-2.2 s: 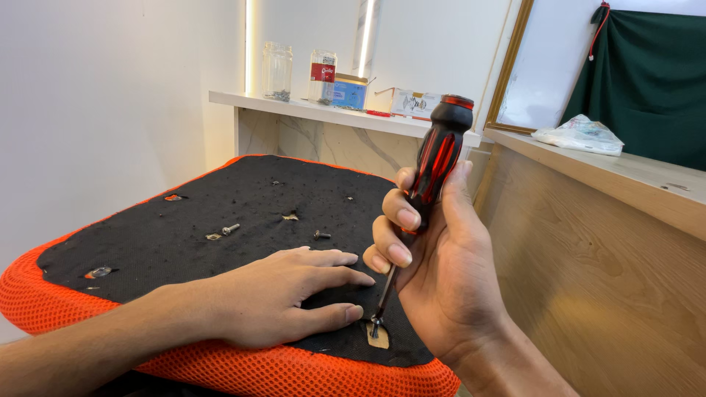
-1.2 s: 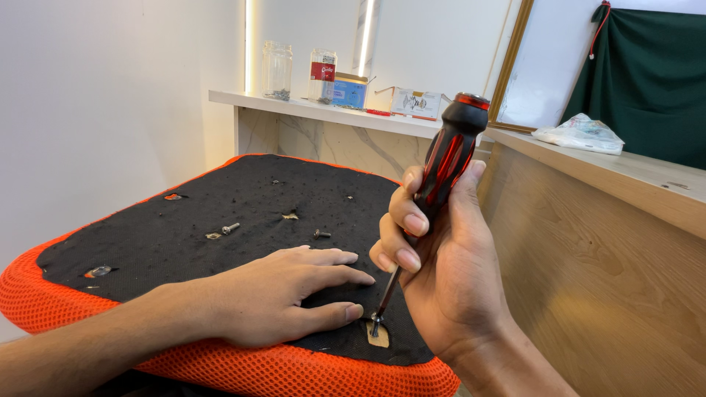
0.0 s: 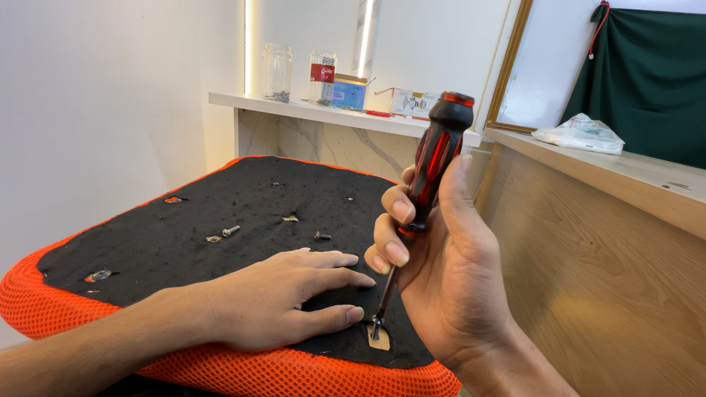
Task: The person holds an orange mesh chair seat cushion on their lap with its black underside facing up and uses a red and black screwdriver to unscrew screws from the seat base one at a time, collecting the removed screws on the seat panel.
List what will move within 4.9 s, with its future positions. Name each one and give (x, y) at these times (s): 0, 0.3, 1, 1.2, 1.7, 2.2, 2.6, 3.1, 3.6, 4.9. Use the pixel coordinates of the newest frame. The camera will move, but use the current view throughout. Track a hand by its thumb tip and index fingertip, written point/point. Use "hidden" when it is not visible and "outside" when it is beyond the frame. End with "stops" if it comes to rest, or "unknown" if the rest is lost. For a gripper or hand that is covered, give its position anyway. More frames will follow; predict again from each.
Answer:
right hand: (473, 163)/(412, 185) (483, 166)/(415, 189) (479, 167)/(419, 193) (473, 142)/(404, 176) (472, 160)/(413, 183) (478, 150)/(407, 175) (483, 163)/(415, 187) (487, 140)/(407, 180) (475, 163)/(417, 187) (473, 158)/(416, 184)

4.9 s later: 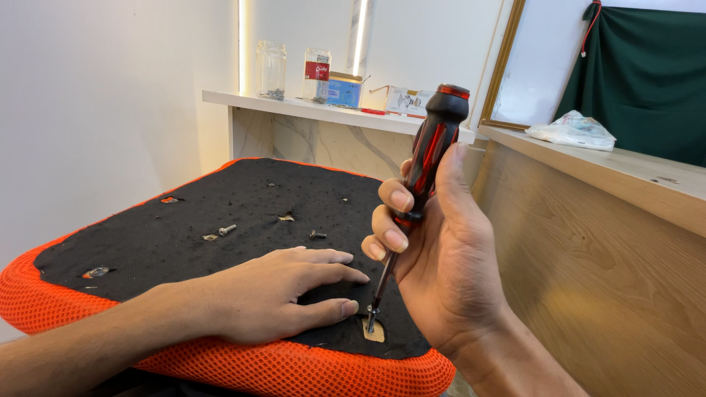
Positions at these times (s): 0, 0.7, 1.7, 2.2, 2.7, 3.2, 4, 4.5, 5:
red and black screwdriver: (418, 189) (421, 188) (428, 189) (435, 189) (419, 186) (423, 186) (429, 188) (430, 188) (438, 188)
right hand: (469, 153)/(412, 179) (477, 149)/(408, 176) (489, 157)/(424, 181) (494, 132)/(416, 176) (486, 152)/(413, 188) (469, 145)/(404, 172) (480, 149)/(413, 170) (489, 160)/(428, 184) (490, 135)/(420, 169)

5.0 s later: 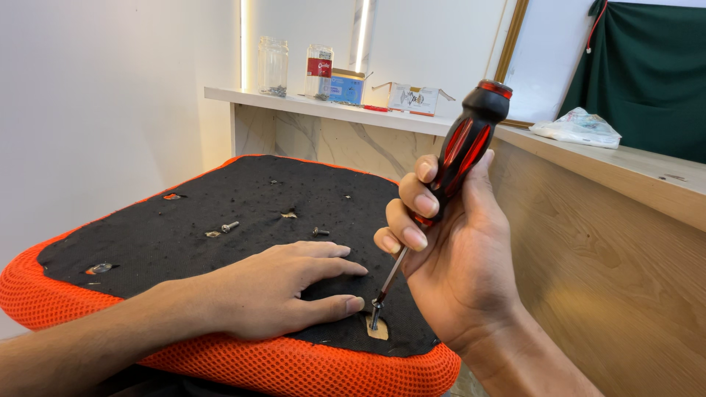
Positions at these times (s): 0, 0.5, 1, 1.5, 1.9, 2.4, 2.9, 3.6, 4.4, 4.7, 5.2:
red and black screwdriver: (443, 185) (435, 185) (430, 180) (443, 186) (440, 185) (434, 182) (441, 183) (445, 184) (441, 182) (438, 181) (420, 177)
left hand: (351, 308)/(357, 275) (351, 309)/(357, 276) (351, 308)/(357, 274) (350, 307)/(357, 275) (352, 308)/(357, 276) (351, 311)/(356, 276) (351, 309)/(356, 276) (351, 310)/(356, 275) (353, 308)/(354, 272) (353, 309)/(354, 277) (358, 332)/(377, 320)
right hand: (496, 132)/(425, 166) (493, 152)/(426, 175) (473, 147)/(415, 166) (498, 137)/(423, 165) (498, 144)/(425, 168) (488, 150)/(431, 173) (493, 133)/(425, 165) (485, 124)/(427, 165) (495, 141)/(423, 166) (485, 130)/(421, 163) (479, 148)/(414, 168)

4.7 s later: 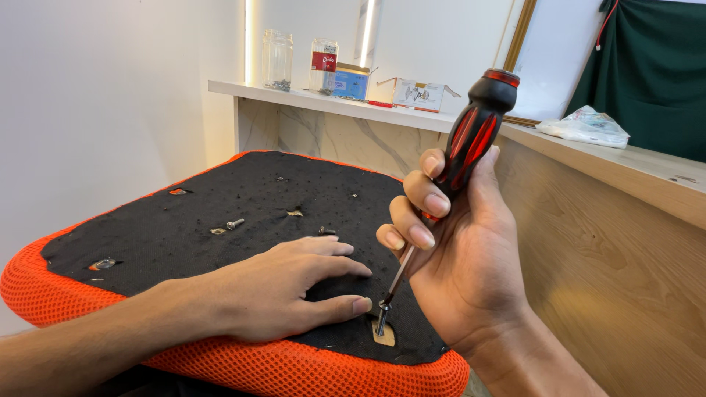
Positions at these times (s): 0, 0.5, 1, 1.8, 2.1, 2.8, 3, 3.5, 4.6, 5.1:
red and black screwdriver: (450, 180) (431, 175) (442, 173) (438, 170) (433, 170) (438, 174) (440, 175) (444, 175) (438, 172) (438, 171)
silver screw: (383, 316) (385, 318) (385, 310) (385, 313) (384, 310) (387, 308) (387, 309) (391, 311) (391, 308) (394, 305)
left hand: (359, 309)/(359, 276) (364, 332)/(383, 321) (398, 338)/(400, 332) (389, 317)/(394, 306) (392, 312)/(394, 301) (396, 308)/(396, 298) (398, 309)/(394, 299) (403, 311)/(389, 308) (402, 311)/(383, 311) (405, 311)/(390, 306)
right hand: (501, 128)/(433, 161) (494, 146)/(425, 166) (497, 127)/(426, 159) (494, 133)/(428, 163) (483, 137)/(417, 157) (477, 143)/(424, 165) (478, 144)/(422, 162) (482, 146)/(426, 161) (480, 139)/(429, 160) (479, 141)/(421, 156)

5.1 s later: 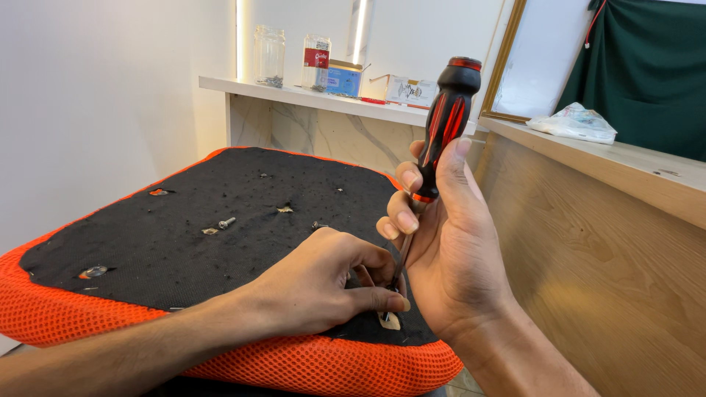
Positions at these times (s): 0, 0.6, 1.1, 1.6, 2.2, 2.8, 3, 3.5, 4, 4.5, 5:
left hand: (399, 308)/(384, 303) (402, 316)/(381, 312) (388, 317)/(394, 306) (396, 310)/(393, 310) (395, 312)/(391, 313) (393, 314)/(398, 308) (391, 313)/(397, 309) (391, 311)/(397, 307) (392, 316)/(393, 308) (391, 318)/(388, 310) (391, 319)/(388, 316)
right hand: (472, 137)/(414, 152) (477, 139)/(413, 156) (470, 140)/(420, 159) (485, 122)/(412, 145) (484, 135)/(421, 160) (508, 137)/(430, 169) (496, 122)/(422, 158) (492, 133)/(428, 163) (488, 125)/(420, 155) (479, 133)/(416, 150) (484, 129)/(407, 141)

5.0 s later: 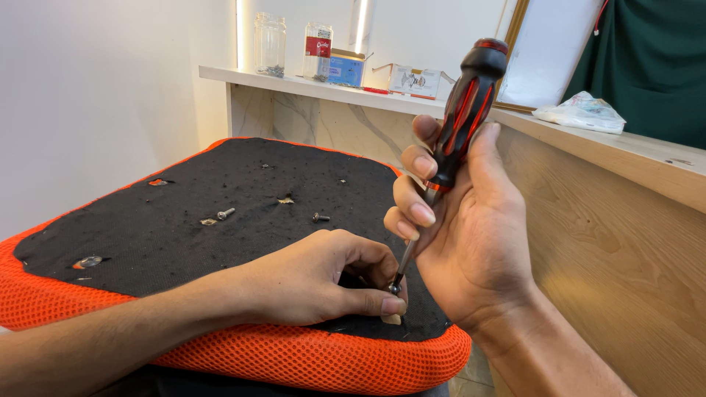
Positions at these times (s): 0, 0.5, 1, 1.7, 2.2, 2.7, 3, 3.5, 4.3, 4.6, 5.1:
red and black screwdriver: (448, 158) (445, 159) (435, 155) (439, 156) (438, 155) (430, 154) (434, 156) (435, 158) (438, 158) (439, 161) (448, 160)
left hand: (398, 309)/(394, 306) (400, 306)/(397, 309) (401, 303)/(397, 312) (401, 302)/(396, 309) (399, 302)/(398, 308) (400, 302)/(411, 304) stops
right hand: (498, 111)/(416, 125) (487, 120)/(426, 131) (482, 126)/(413, 132) (493, 115)/(408, 115) (484, 113)/(396, 115) (475, 123)/(407, 136) (481, 118)/(403, 132) (474, 125)/(411, 133) (480, 127)/(409, 137) (499, 114)/(417, 131) (480, 135)/(430, 146)

